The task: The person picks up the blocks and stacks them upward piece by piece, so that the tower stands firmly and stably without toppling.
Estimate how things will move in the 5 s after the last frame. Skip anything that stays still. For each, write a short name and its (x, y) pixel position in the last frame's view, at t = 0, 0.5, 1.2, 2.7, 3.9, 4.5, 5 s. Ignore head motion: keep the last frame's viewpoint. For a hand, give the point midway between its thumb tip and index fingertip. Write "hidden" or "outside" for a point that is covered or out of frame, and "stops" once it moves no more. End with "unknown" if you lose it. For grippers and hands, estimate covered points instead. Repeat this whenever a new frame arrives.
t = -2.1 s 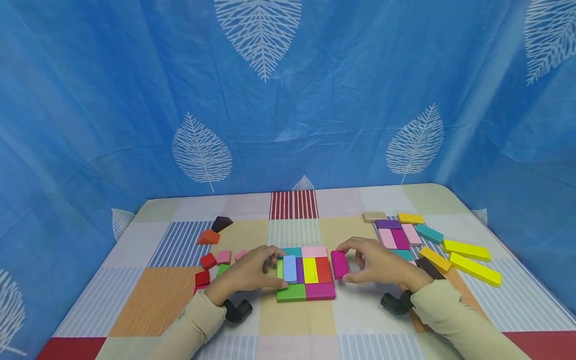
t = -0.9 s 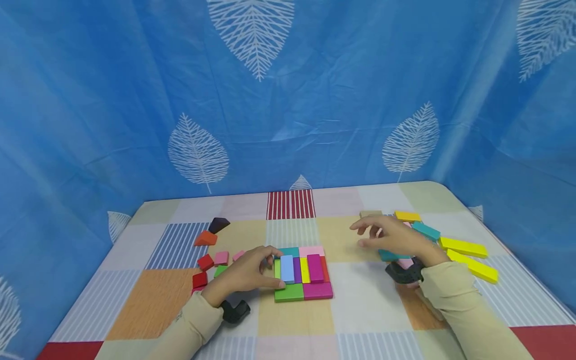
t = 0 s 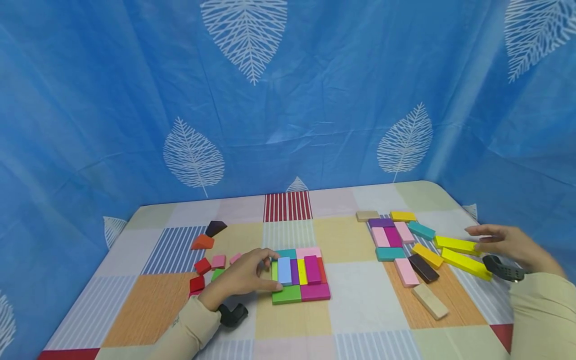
long yellow block: (458, 245) (460, 243) (421, 226) (319, 245) (297, 258) stops
right hand: (476, 240) (478, 248) (439, 233) (334, 247) (310, 259) (329, 249) (369, 242)

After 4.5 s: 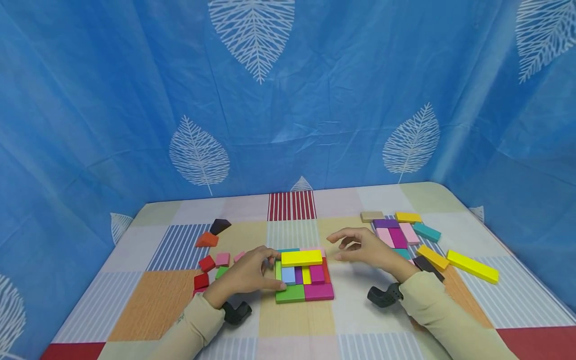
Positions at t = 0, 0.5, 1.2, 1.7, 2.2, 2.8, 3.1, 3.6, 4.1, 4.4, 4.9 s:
long yellow block: (472, 266) (472, 266) (472, 266) (472, 266) (474, 264) (460, 251) (442, 250) (406, 249) (365, 254) (343, 261) (315, 267)
right hand: (333, 249) (374, 243) (451, 241) (487, 260) (492, 273) (477, 257) (459, 257) (422, 253) (380, 257) (355, 262) (327, 271)

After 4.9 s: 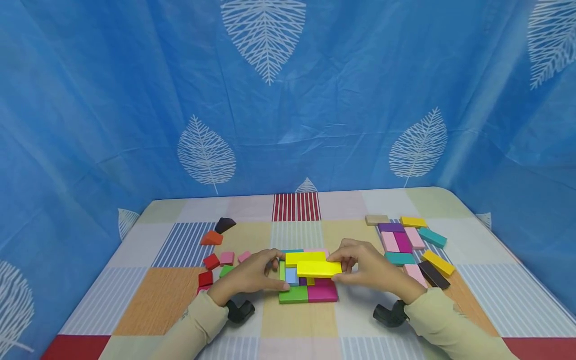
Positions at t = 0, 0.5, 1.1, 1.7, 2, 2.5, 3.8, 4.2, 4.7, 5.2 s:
long yellow block: (320, 269) (307, 274) stops
light pink block: (390, 242) (390, 242) (390, 242) (390, 242) (390, 242) (389, 241) (349, 251) (323, 256) (300, 261) (300, 263)
right hand: (332, 273) (320, 278) (323, 271) (328, 263) (364, 243) (399, 243) (351, 256) (326, 259) (304, 267) (317, 267)

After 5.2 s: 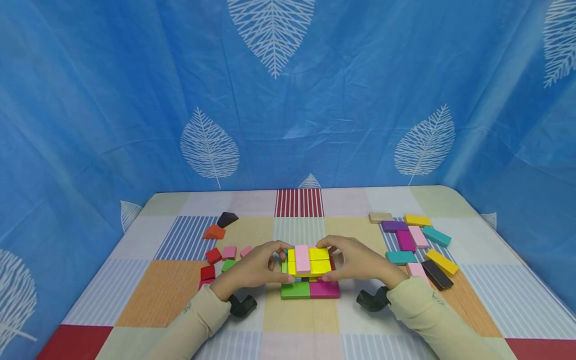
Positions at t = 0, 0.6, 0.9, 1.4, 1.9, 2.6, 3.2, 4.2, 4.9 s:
teal block: (401, 257) (401, 257) (401, 257) (401, 258) (387, 256) (371, 263) (332, 256) (319, 259) (318, 261)
right hand: (320, 264) (323, 263) (353, 254) (399, 255) (380, 259) (373, 268) (334, 259) (321, 256) (382, 217)

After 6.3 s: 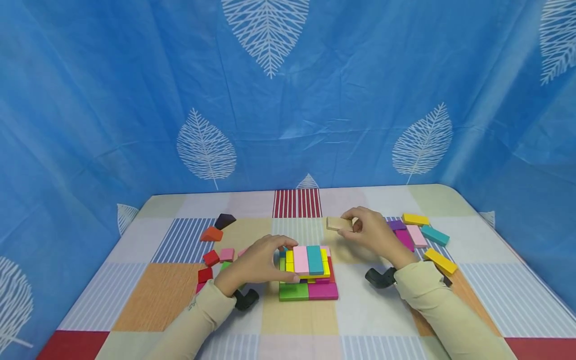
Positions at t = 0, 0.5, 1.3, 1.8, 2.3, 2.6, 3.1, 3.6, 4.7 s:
natural wood block: (339, 224) (319, 235) (307, 249) stops
purple block: (396, 225) (396, 225) (396, 225) (396, 225) (396, 225) (389, 226) (386, 226) (360, 223) (311, 264)
right hand: (344, 227) (328, 238) (317, 252) (327, 244) (372, 223) (389, 222) (392, 228) (367, 227) (321, 269)

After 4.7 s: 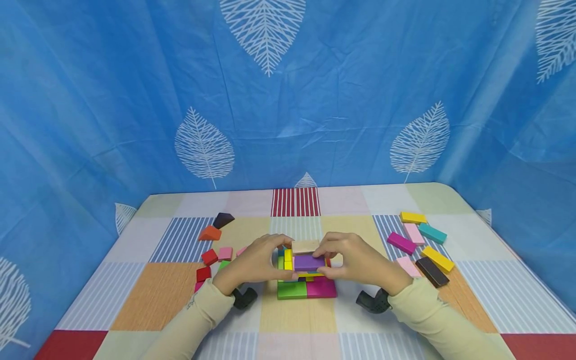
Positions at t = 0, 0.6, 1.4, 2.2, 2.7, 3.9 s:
magenta block: (401, 243) (401, 243) hidden (398, 241) (386, 242) (337, 232)
right hand: (319, 266) (319, 254) (356, 229) (401, 243) (394, 246) (347, 233)

